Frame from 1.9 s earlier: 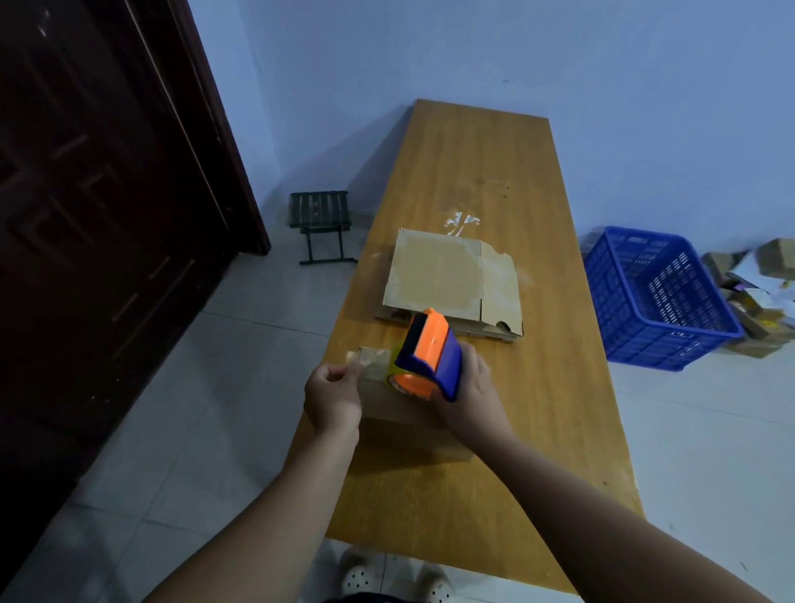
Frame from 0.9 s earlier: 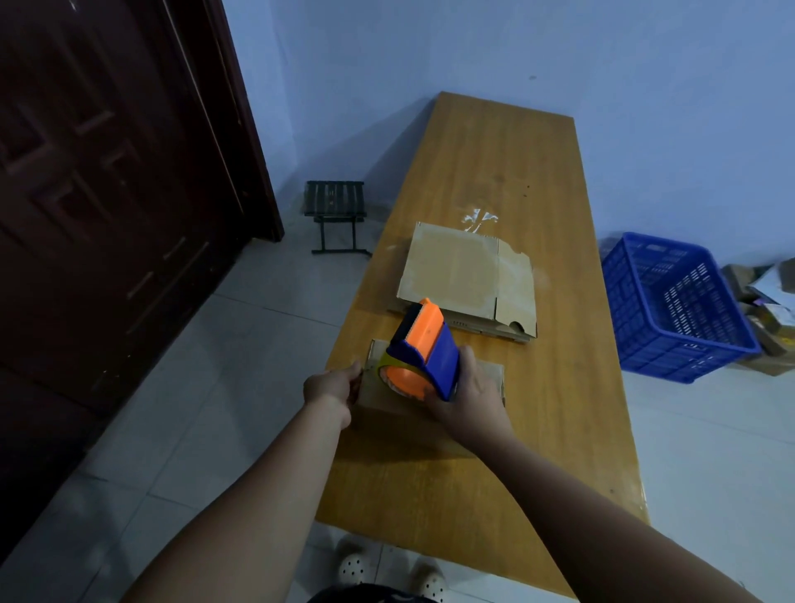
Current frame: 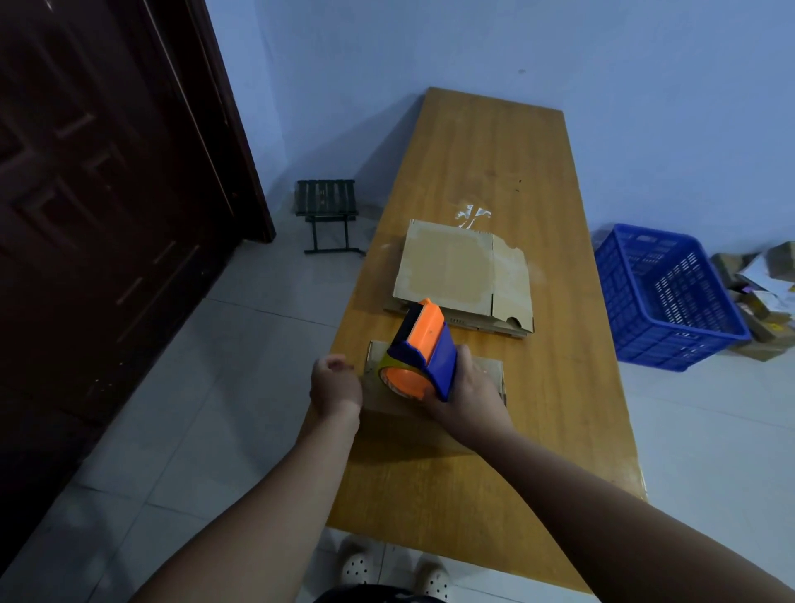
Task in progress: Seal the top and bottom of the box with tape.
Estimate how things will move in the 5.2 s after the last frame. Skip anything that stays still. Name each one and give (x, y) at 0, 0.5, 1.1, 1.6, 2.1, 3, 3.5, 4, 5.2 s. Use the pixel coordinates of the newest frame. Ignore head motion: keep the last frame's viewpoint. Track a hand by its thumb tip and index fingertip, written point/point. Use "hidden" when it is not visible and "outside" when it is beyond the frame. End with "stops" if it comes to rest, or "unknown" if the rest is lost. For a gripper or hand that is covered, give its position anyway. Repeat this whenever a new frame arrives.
orange and blue tape dispenser: (420, 352) (421, 353) (426, 345) (446, 346) (476, 355) (489, 358) (508, 358) (531, 372) (536, 399)
assembled brown cardboard box: (425, 405) (427, 405) (433, 403) (439, 404) (438, 397) (442, 397) (442, 393) (443, 392) (446, 386)
left hand: (340, 369)/(346, 360) (366, 370)/(348, 339) (428, 379)/(382, 329) (422, 381)/(386, 337) (428, 377)/(398, 317) (439, 379)/(413, 321) (439, 379)/(415, 321) (454, 394)/(419, 323) (452, 398)/(420, 324)
right hand: (417, 389)/(438, 363) (409, 385)/(439, 364) (424, 380)/(446, 355) (458, 364)/(471, 327) (466, 375)/(483, 347) (499, 373)/(514, 337) (511, 374)/(516, 353) (551, 383)/(551, 350) (543, 411)/(550, 386)

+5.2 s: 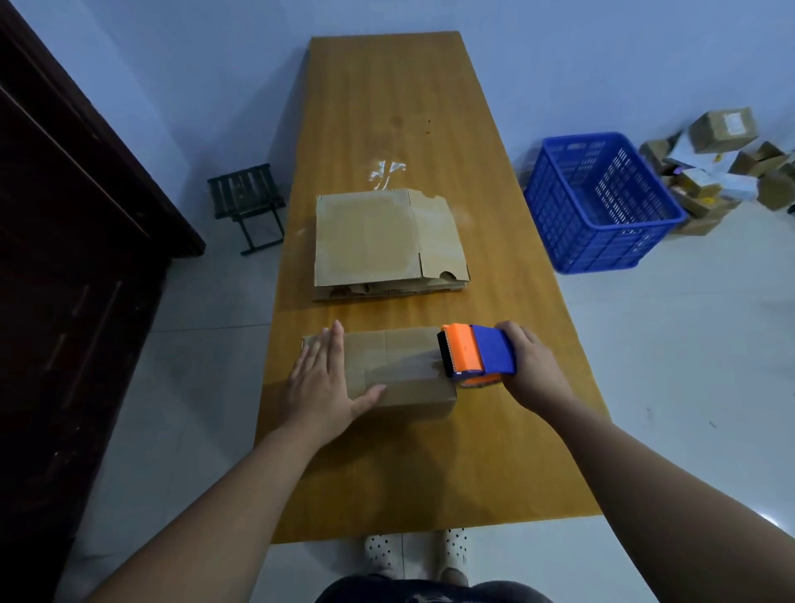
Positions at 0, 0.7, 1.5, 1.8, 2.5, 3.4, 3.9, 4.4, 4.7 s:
orange and blue tape dispenser: (477, 353) (484, 348) (486, 348) (502, 355) (480, 361) (471, 340) (457, 343) (477, 344) (479, 343)
assembled brown cardboard box: (379, 370) (380, 369) (380, 367) (379, 367) (383, 366) (345, 354) stops
left hand: (387, 381)/(335, 314) (399, 339)/(379, 318) (436, 343)/(404, 321) (434, 343)/(403, 323) (464, 395)/(446, 325) (423, 390)/(413, 303) stops
right hand: (487, 363)/(488, 336) (477, 366)/(487, 340) (485, 359)/(487, 329) (505, 362)/(506, 337) (476, 393)/(487, 324) (480, 351)/(473, 300) (473, 346)/(450, 302) (430, 326)/(443, 315) (430, 337)/(448, 337)

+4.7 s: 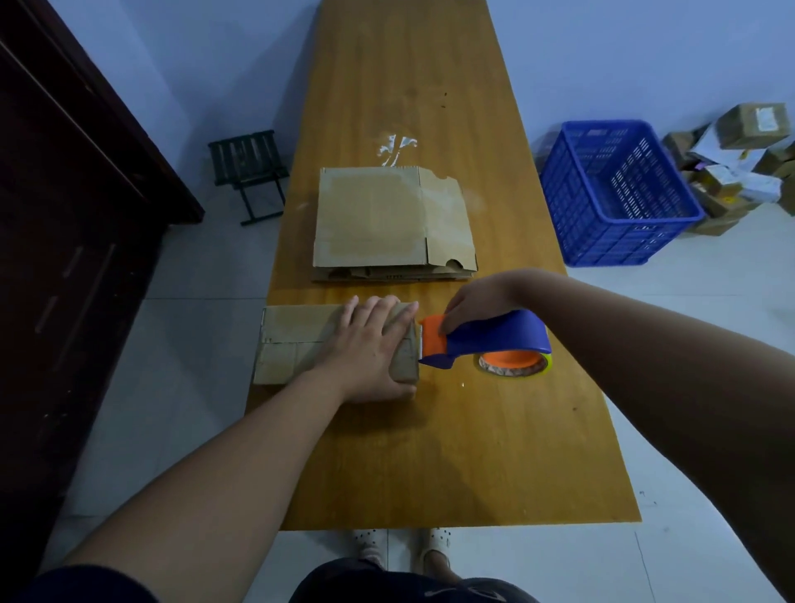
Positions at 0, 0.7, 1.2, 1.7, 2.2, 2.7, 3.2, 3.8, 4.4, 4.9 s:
orange and blue tape dispenser: (484, 341) (484, 332) (491, 377) (486, 353) (485, 328) (464, 327) (443, 341) (438, 358) (435, 365) (412, 354)
assembled brown cardboard box: (337, 344) (334, 338) (336, 340) (338, 346) (338, 370) (340, 396) (356, 399) (376, 388) stops
left hand: (421, 384)/(417, 294) (421, 383)/(417, 294) (421, 384)/(420, 297) (419, 385)/(425, 336) (446, 327)/(400, 284) (356, 404)/(371, 330) (403, 389)/(380, 318) (371, 327)/(375, 347) (376, 340)/(379, 341) (354, 361)/(359, 361)
right hand: (433, 332)/(451, 331) (423, 338)/(444, 330) (453, 373)/(482, 363) (439, 327)/(464, 323) (461, 281)/(472, 266) (440, 273)/(449, 259) (415, 286)/(407, 278) (401, 307)/(393, 311) (390, 322)/(386, 319) (389, 399)/(373, 272)

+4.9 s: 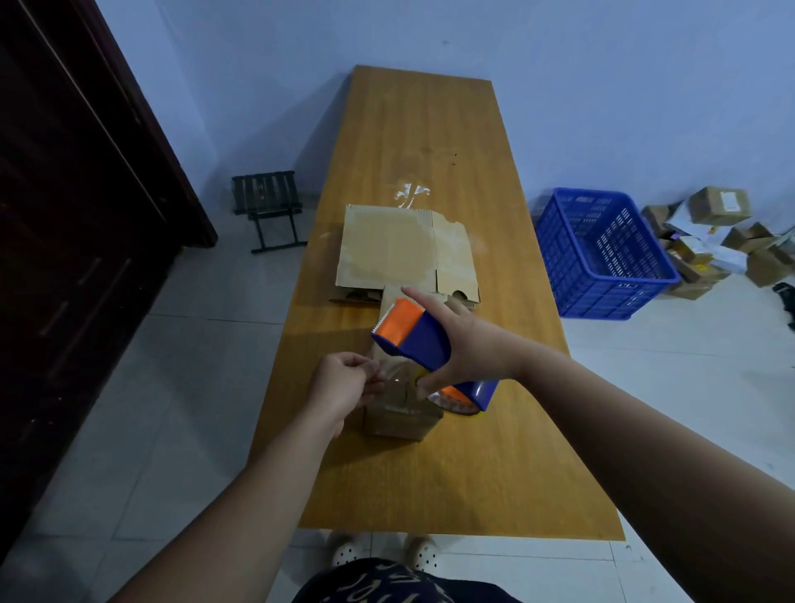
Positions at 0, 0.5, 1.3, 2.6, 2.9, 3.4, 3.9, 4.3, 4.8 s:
orange and blue tape dispenser: (431, 353) (435, 359) (460, 368) (458, 392) stops
left hand: (375, 363)/(379, 363) (379, 369)/(385, 378) (366, 377)/(370, 389) (348, 386)/(363, 403) (364, 386)/(363, 412) stops
right hand: (410, 389)/(402, 283) (442, 388)/(435, 322) (455, 385)/(472, 341) (439, 417)/(455, 386) (450, 413)/(459, 378) (451, 408)/(463, 372) (445, 412)/(461, 363) (448, 409)/(463, 368) (444, 405)/(459, 365)

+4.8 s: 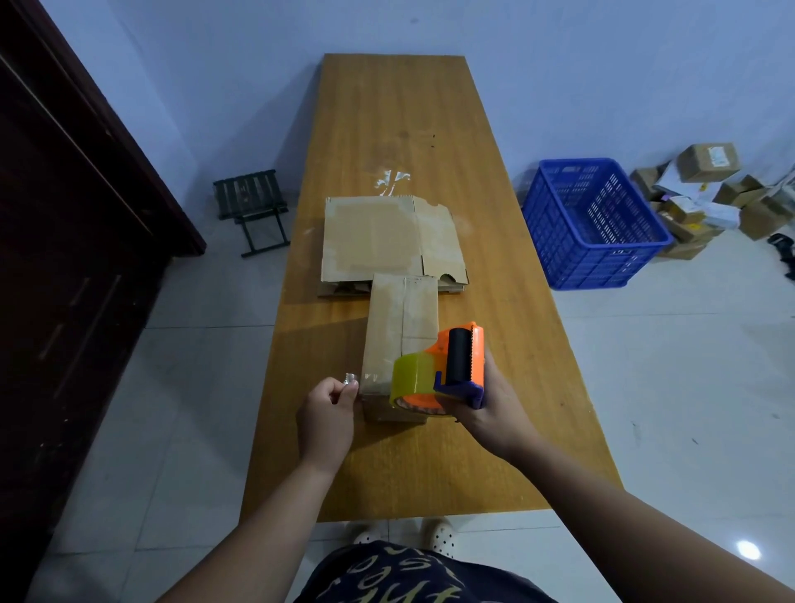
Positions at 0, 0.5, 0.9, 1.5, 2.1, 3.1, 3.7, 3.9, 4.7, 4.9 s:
orange and blue tape dispenser: (442, 370) (442, 371) (438, 370) (447, 365) (434, 371) (463, 371) (468, 371) (476, 369) (481, 377) (482, 375)
left hand: (351, 381)/(353, 404) (355, 381)/(361, 404) (338, 386)/(337, 368) (395, 392)/(376, 344) (409, 398)/(381, 353) (381, 415)/(380, 350) (377, 410)/(382, 350) (377, 410)/(381, 352) (384, 416)/(381, 352) (385, 413)/(382, 351)
right hand: (432, 391)/(445, 349) (429, 390)/(445, 353) (428, 389)/(441, 349) (440, 388)/(451, 357) (431, 400)/(437, 348) (473, 391)/(465, 349) (481, 391)/(474, 350) (483, 389)/(478, 351) (489, 397)/(479, 358) (491, 394)/(480, 354)

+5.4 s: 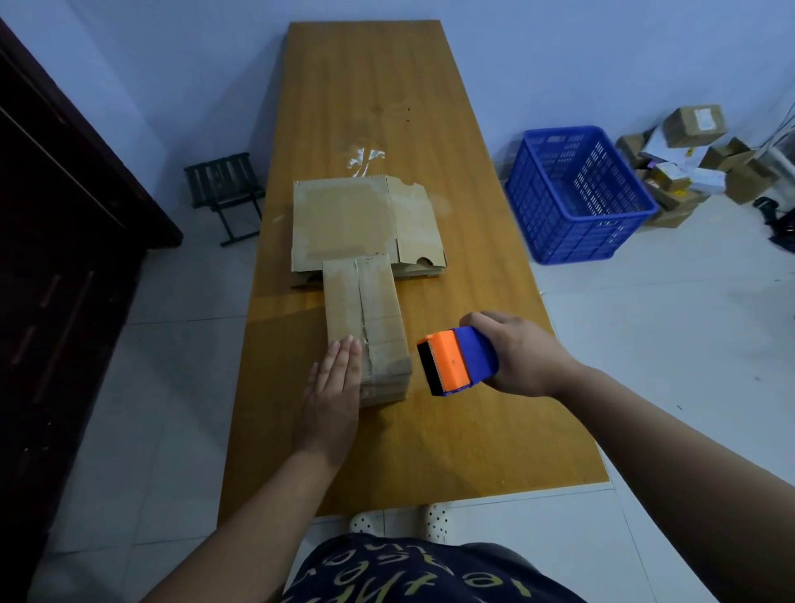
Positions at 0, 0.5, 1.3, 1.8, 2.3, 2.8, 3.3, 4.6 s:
orange and blue tape dispenser: (456, 361) (457, 363) (441, 361) (437, 352) (440, 345) (453, 348) (461, 347) (448, 350)
assembled brown cardboard box: (366, 328) (367, 327) (362, 326) (348, 320) stops
left hand: (356, 400)/(352, 344) (355, 417)/(352, 344) (392, 390)/(372, 343) (373, 343)/(368, 305) (384, 341)/(371, 303) (382, 342)/(371, 303) (386, 342)/(370, 302) (390, 339)/(371, 303)
right hand: (470, 373)/(456, 332) (472, 379)/(456, 338) (454, 376)/(442, 335) (448, 370)/(439, 327) (454, 363)/(439, 320) (471, 361)/(458, 328) (471, 364)/(467, 329) (476, 353)/(461, 315)

